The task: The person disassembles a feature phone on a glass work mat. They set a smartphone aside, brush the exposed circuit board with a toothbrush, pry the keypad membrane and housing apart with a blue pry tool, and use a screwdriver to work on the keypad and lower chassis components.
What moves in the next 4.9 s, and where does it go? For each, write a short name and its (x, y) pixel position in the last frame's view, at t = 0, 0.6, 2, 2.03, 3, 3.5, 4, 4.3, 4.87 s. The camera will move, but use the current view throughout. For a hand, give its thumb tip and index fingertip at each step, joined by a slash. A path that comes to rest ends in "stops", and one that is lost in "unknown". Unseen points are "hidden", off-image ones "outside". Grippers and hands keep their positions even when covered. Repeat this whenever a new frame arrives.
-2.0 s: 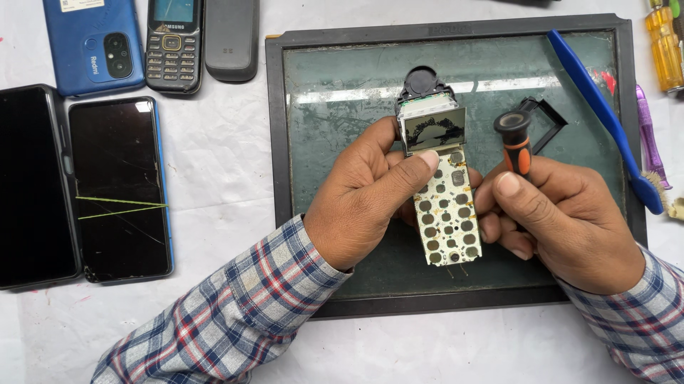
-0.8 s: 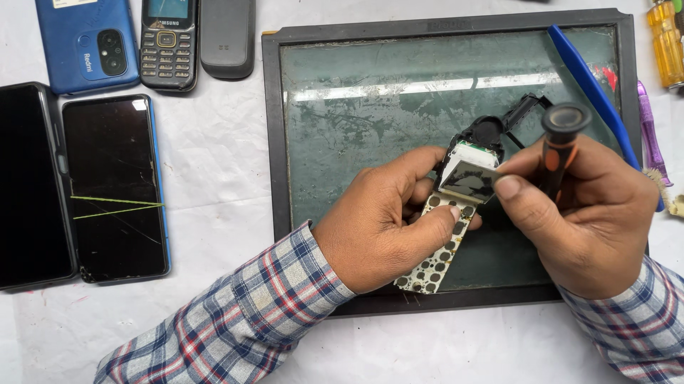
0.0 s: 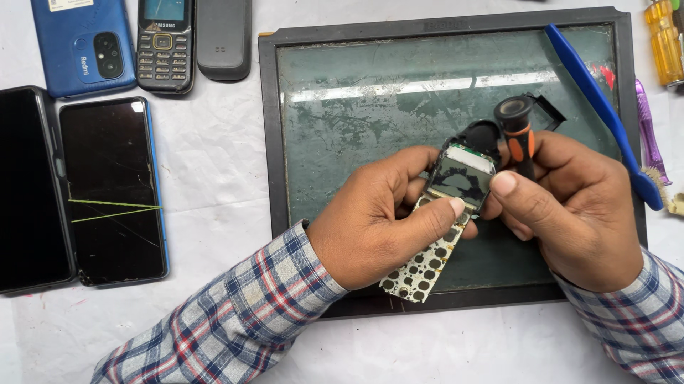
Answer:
feature phone circuit board with screen and keypad membrane: (447, 213) (442, 198) (439, 148) (439, 147) (442, 146) (443, 137) (444, 136) (437, 140) (437, 141)
orange and black screwdriver: (520, 149) (518, 145) (516, 180) (516, 180) (506, 177) (514, 161) (509, 169) (502, 165) (501, 168)
left hand: (455, 205)/(470, 180) (440, 189)/(455, 155) (426, 154)/(432, 112) (426, 153)/(432, 112) (439, 161)/(440, 125) (446, 153)/(444, 116) (444, 150)/(442, 115) (439, 153)/(436, 114) (434, 158)/(432, 117)
right hand: (508, 178)/(491, 154) (516, 163)/(487, 158) (489, 228)/(472, 196) (487, 226)/(470, 198) (492, 230)/(470, 181) (503, 201)/(475, 170) (495, 222)/(472, 192) (497, 189)/(470, 194) (501, 226)/(472, 202)

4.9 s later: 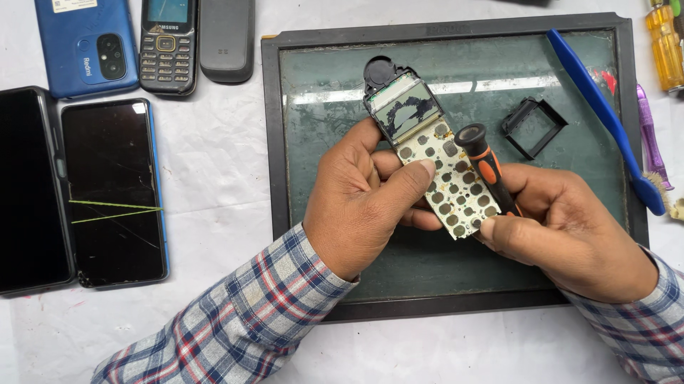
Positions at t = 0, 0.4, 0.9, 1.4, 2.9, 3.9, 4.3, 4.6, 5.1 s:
feature phone circuit board with screen and keypad membrane: (429, 148) (429, 149) (429, 152) (426, 147) (422, 163) (415, 166) (408, 166) (405, 166) (413, 170)
orange and black screwdriver: (489, 173) (488, 174) (490, 177) (490, 166) (481, 177) (475, 183) (466, 193) (471, 190) (460, 195)
left hand: (425, 165)/(423, 126) (425, 165)/(423, 128) (425, 167)/(424, 134) (424, 166)/(418, 126) (449, 214)/(449, 218) (444, 212)/(442, 221) (440, 211)/(436, 222) (437, 210)/(435, 220) (437, 217)/(434, 227)
right hand: (490, 228)/(463, 205) (488, 228)/(465, 211) (481, 230)/(463, 214) (486, 219)/(466, 199) (474, 226)/(451, 201) (469, 223)/(450, 209) (463, 219)/(443, 210) (468, 218)/(447, 213) (463, 226)/(443, 208)

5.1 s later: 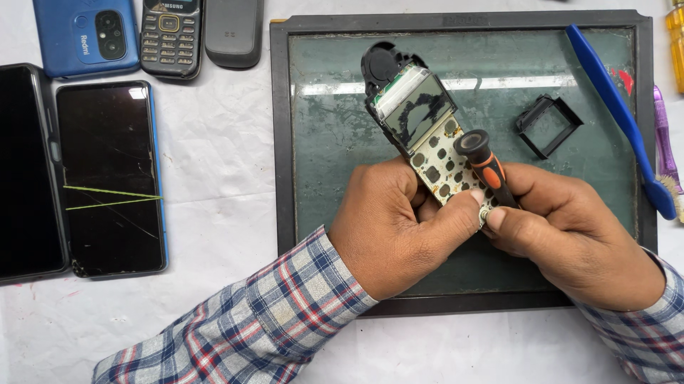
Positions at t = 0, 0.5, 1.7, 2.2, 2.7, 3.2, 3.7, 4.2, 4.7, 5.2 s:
feature phone circuit board with screen and keypad membrane: (436, 142) (433, 141) (440, 146) (431, 144) (421, 144) (421, 146) (412, 147) (408, 147) (401, 145) (396, 146)
orange and black screwdriver: (493, 177) (494, 179) (491, 178) (487, 178) (492, 173) (490, 173) (513, 152) (505, 151) (581, 192) (552, 202)
left hand: (474, 200)/(466, 216) (472, 199)/(465, 213) (475, 202)/(465, 219) (470, 200)/(462, 216) (464, 198)/(458, 208) (463, 199)/(459, 210) (456, 199)/(455, 206) (450, 199)/(448, 208) (442, 192)/(440, 207) (436, 195)/(434, 209)
right hand: (497, 217)/(468, 194) (498, 218)/(464, 186) (496, 221)/(463, 194) (496, 213)/(463, 192) (512, 209)/(468, 193) (486, 216)/(463, 191) (510, 188)/(475, 172) (500, 202)/(481, 185) (626, 170)/(562, 191) (606, 215)/(550, 193)

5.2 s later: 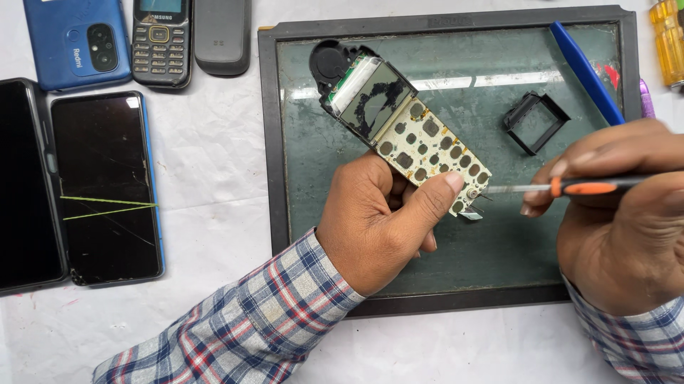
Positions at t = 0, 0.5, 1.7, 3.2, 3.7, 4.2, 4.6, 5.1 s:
feature phone circuit board with screen and keypad membrane: (405, 129) (432, 106) (385, 39) outside outside outside outside outside
orange and black screwdriver: (588, 187) hidden outside outside outside outside outside outside
left hand: (453, 182)/(449, 200) (484, 164)/(480, 180) (469, 121)/(461, 153) (380, 76)/(389, 146) (379, 77)/(392, 147) (382, 75)/(395, 146) (370, 71)/(388, 140) (354, 55)/(377, 138)
right hand: (663, 198)/(582, 177) outside/(656, 167) outside unknown

